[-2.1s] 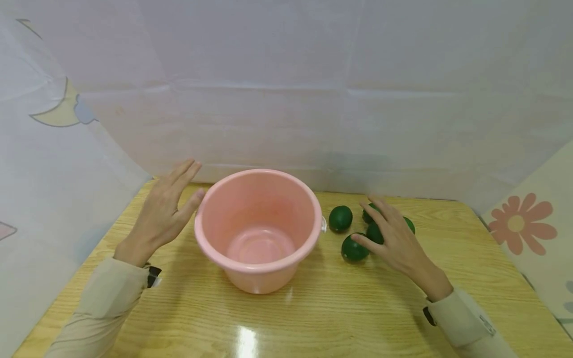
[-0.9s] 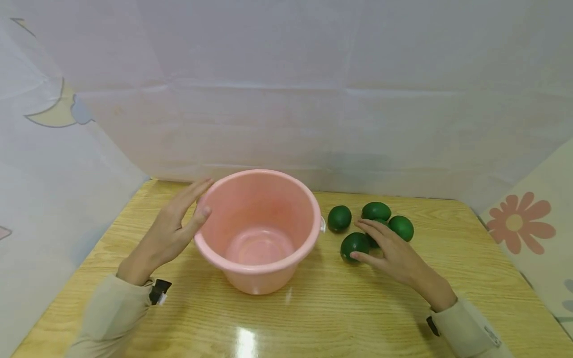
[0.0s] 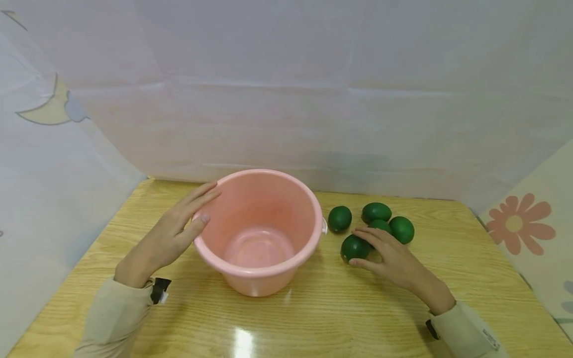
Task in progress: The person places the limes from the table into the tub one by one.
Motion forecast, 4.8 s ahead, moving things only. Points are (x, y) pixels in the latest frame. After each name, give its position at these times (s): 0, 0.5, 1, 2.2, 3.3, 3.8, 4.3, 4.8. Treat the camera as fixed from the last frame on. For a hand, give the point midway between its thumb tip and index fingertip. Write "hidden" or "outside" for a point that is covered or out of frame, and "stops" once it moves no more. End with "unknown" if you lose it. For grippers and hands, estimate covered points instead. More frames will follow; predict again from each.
dark green lime: (355, 249) (355, 249) (356, 250) (356, 248) (356, 235) (357, 219) (349, 207) (334, 202)
right hand: (359, 248) (359, 252) (361, 253) (359, 249) (361, 237) (363, 222) (353, 211) (338, 207)

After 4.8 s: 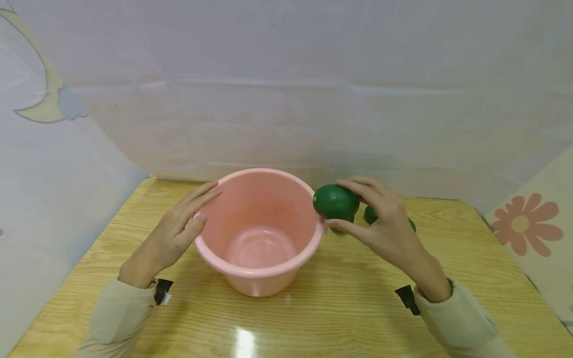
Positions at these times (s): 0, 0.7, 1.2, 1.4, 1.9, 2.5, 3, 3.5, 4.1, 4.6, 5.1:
dark green lime: (336, 202) (313, 203) (301, 207) (295, 210) (291, 212) (286, 217) (286, 220) (244, 237) stops
right hand: (339, 207) (316, 206) (302, 212) (297, 215) (291, 217) (284, 221) (285, 222) (284, 220) (284, 215) (291, 210) (309, 207)

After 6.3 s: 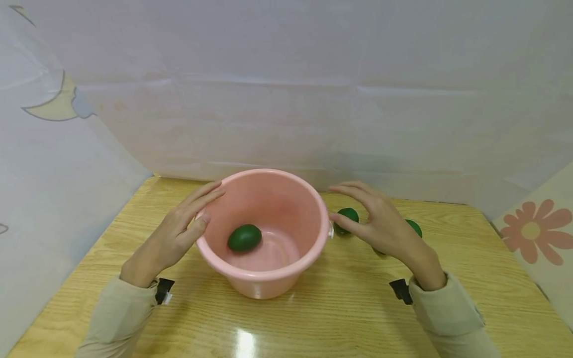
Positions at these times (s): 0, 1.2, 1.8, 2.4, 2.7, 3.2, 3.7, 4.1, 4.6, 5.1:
right hand: (337, 207) (343, 214) (345, 218) (348, 218) (348, 219) (347, 221) (350, 225) stops

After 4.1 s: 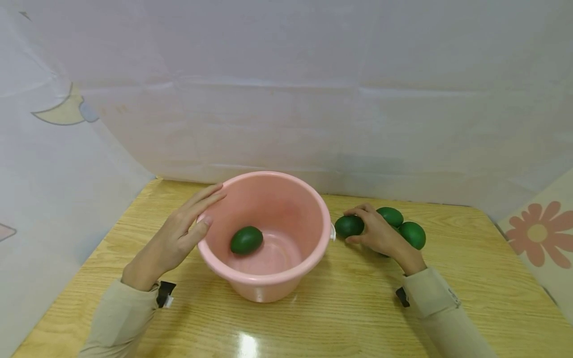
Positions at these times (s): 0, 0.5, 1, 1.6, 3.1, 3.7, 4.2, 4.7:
dark green lime: (349, 227) (349, 228) (352, 227) (355, 227) (356, 212) (357, 202) (349, 196) (344, 194)
right hand: (352, 227) (349, 229) (352, 228) (355, 228) (357, 216) (358, 205) (350, 201) (345, 199)

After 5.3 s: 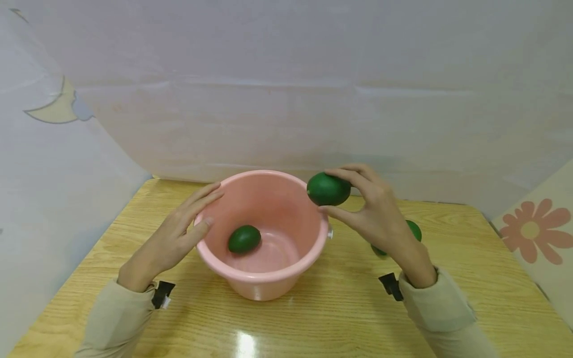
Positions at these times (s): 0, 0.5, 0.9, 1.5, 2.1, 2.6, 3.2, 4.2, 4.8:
dark green lime: (329, 189) (313, 192) (301, 196) (292, 199) (283, 204) (276, 209) (277, 217) (279, 234) (279, 234)
right hand: (330, 194) (312, 197) (301, 202) (292, 205) (282, 210) (273, 214) (276, 221) (275, 215) (275, 205)

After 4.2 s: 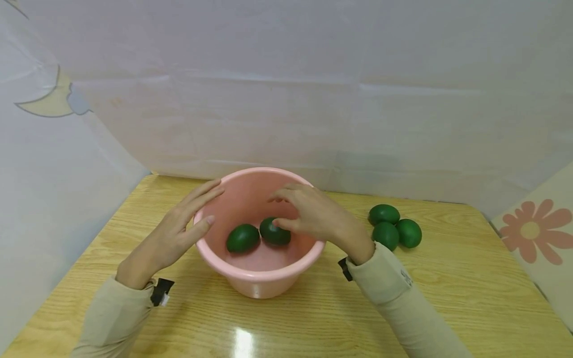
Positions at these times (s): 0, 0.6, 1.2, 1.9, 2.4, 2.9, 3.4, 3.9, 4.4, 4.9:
right hand: (275, 213) (275, 203) (290, 191) (313, 187) (331, 187) (343, 191) (349, 198) (351, 205) (357, 211) (362, 217)

